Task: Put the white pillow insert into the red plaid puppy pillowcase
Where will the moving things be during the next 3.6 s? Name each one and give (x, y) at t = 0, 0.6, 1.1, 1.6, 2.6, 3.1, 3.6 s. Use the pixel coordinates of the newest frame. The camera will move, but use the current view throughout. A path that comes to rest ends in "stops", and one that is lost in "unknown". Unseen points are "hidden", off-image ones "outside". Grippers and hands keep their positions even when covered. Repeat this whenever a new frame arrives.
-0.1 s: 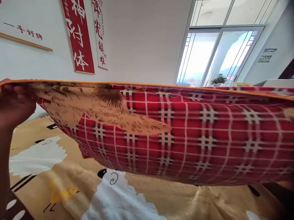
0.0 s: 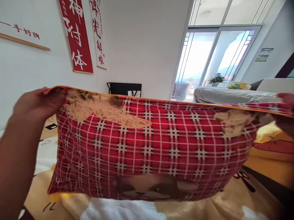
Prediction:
red plaid puppy pillow: hidden (141, 158) (140, 159) (144, 165) (142, 159) (152, 156) (186, 114)

